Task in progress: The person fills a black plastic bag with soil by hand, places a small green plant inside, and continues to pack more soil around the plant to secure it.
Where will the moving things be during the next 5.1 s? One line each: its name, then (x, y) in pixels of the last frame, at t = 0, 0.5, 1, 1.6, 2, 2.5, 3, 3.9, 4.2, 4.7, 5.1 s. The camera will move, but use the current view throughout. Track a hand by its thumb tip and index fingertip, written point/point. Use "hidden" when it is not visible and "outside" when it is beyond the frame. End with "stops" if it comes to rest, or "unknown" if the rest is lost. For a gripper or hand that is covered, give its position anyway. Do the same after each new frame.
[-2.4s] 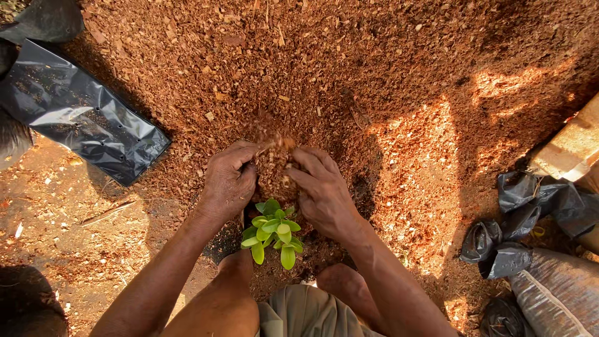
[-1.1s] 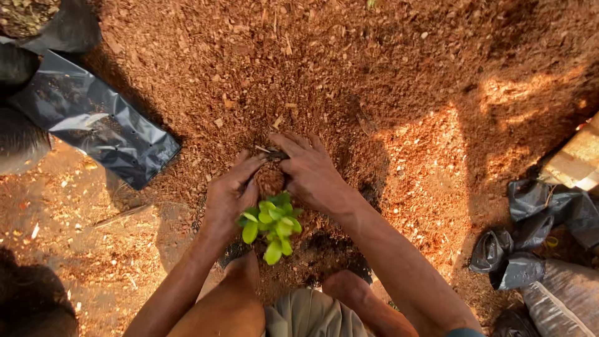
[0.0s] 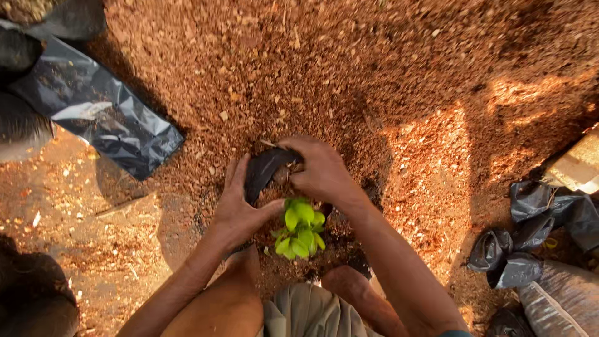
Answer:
small green plant: (299, 229) (316, 221) (311, 208) (307, 226) (309, 229) (308, 229) (293, 242) (302, 237) stops
left hand: (287, 209)/(249, 158) (275, 179)/(277, 167) (281, 176)/(271, 158) (287, 187)/(269, 141) (290, 191)/(267, 141) (255, 181)/(240, 157) (246, 180)/(251, 169) (259, 174)/(257, 159) (260, 173)/(262, 160) (257, 176)/(273, 163) (250, 170)/(268, 162)
right hand: (291, 178)/(287, 148) (312, 189)/(318, 180) (296, 173)/(297, 153) (297, 183)/(303, 158) (296, 155)/(294, 145) (309, 184)/(310, 166) (330, 185)/(320, 199) (290, 119)/(302, 99) (312, 175)/(299, 145) (299, 193)/(291, 189) (333, 203)/(333, 175)

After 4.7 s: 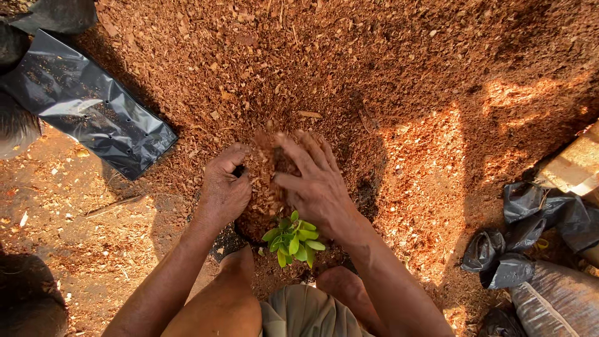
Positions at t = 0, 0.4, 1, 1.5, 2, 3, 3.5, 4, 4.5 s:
small green plant: (294, 240) (294, 240) (294, 240) (299, 235) (307, 235) (299, 238) (275, 234) (283, 230) (262, 225)
left hand: (245, 173)/(260, 158) (237, 167)/(255, 157) (275, 161)/(278, 146) (282, 164)/(298, 160) (256, 188)/(251, 158) (256, 192)/(251, 162) (272, 162)/(284, 154) (264, 183)/(251, 151) (265, 166)/(273, 155)
right hand: (287, 186)/(278, 183) (319, 193)/(319, 167) (356, 205)/(367, 179) (316, 194)/(313, 183) (306, 196)/(324, 158) (306, 189)/(323, 156) (308, 199)/(302, 171) (303, 190)/(316, 154) (299, 195)/(288, 168)

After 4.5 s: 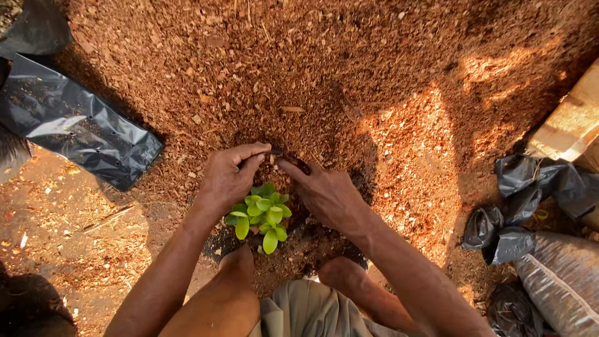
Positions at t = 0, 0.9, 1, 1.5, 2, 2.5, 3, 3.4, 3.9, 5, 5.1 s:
black plastic planting bag with soil: (273, 189) (275, 194) (279, 194) (273, 189) (274, 195) (277, 188) (275, 193) (277, 205) (283, 204) (282, 196) (282, 196)
small green plant: (261, 215) (277, 207) (278, 207) (280, 198) (306, 213) (306, 201) (294, 208) (303, 224) (303, 224) (297, 245) (292, 247)
left hand: (262, 158)/(270, 146) (272, 169)/(277, 155) (272, 165)/(278, 156) (260, 179)/(245, 151) (287, 204)/(272, 149) (271, 199)/(249, 151) (259, 175)/(262, 163) (261, 185)/(260, 161) (273, 179)/(268, 164) (318, 263)/(315, 239) (310, 265)/(312, 238)
right hand: (297, 185)/(285, 159) (300, 185)/(312, 181) (293, 177)/(308, 169) (289, 170)/(297, 145) (286, 165)/(296, 166) (295, 173)/(299, 160) (281, 174)/(287, 159) (278, 160)/(272, 133) (292, 134)/(261, 128) (337, 231)/(342, 196) (326, 236)/(328, 192)

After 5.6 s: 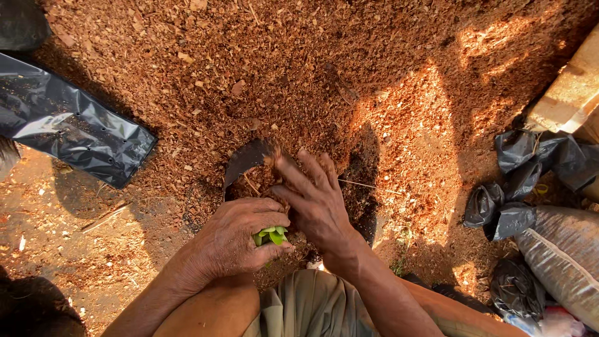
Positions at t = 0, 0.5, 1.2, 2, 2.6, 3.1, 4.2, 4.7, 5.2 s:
small green plant: (271, 235) (263, 225) (263, 220) (260, 220) (276, 217) (273, 211) (267, 207) stops
left hand: (288, 250)/(283, 225) (287, 242)/(283, 217) (284, 234)/(280, 210) (280, 242)/(278, 209) (243, 179)/(239, 154) (240, 165)/(248, 144) (242, 175)/(232, 152) (245, 162)/(239, 141) (234, 154)/(245, 140)
right hand: (290, 194)/(277, 184) (305, 164)/(296, 149) (312, 194)/(310, 179) (288, 183)/(281, 183) (300, 214)/(304, 160) (279, 179)/(271, 174) (248, 132)/(260, 105) (286, 170)/(274, 139) (279, 166)/(263, 160)

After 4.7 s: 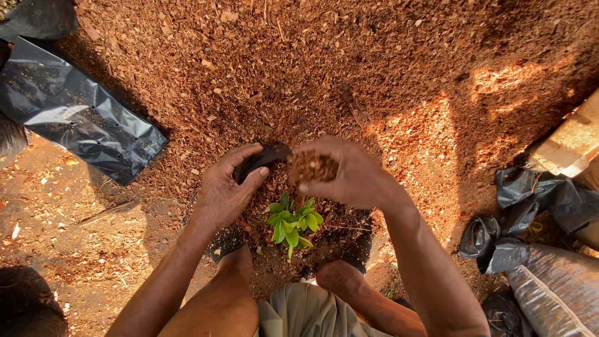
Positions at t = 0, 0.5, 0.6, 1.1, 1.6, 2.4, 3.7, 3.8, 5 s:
small green plant: (293, 223) (293, 223) (293, 223) (291, 227) (288, 211) (291, 218) (288, 212) (289, 212) (307, 213)
left hand: (265, 174)/(260, 152) (254, 164)/(266, 151) (255, 167)/(266, 151) (252, 185)/(253, 162) (259, 167)/(270, 157) (270, 167)/(274, 159) (268, 171)/(274, 159) (266, 177)/(266, 159) (261, 190)/(249, 159)
right hand: (307, 187)/(298, 155) (295, 180)/(282, 173) (294, 178)/(277, 169) (312, 196)/(325, 172) (284, 155)/(292, 148) (296, 173)/(306, 161) (294, 198)/(284, 175) (293, 197)/(286, 175) (320, 188)/(316, 152)

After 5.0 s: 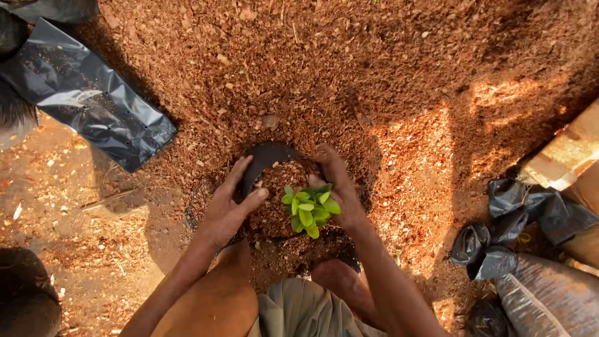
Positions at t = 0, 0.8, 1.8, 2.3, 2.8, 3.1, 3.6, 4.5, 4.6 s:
black plastic planting bag with soil: (282, 189) (278, 200) (273, 199) (271, 200) (277, 200) (280, 203) (275, 205) (289, 196) (289, 196)
small green plant: (310, 209) (297, 222) (283, 233) (273, 227) (278, 232) (278, 232) (278, 232) (286, 236) (287, 236)
left hand: (263, 189)/(251, 159) (275, 170)/(271, 152) (259, 178)/(257, 160) (260, 168)/(265, 157) (268, 178)/(268, 164) (274, 186)/(270, 169) (271, 192)/(266, 171) (303, 261)/(298, 220) (303, 261)/(297, 221)
right hand: (320, 189)/(317, 154) (305, 187)/(297, 177) (288, 197)/(272, 174) (295, 211)/(292, 178) (313, 183)/(301, 173) (297, 161)/(281, 142) (298, 137)/(278, 105) (315, 203)/(305, 161) (312, 194)/(299, 164)

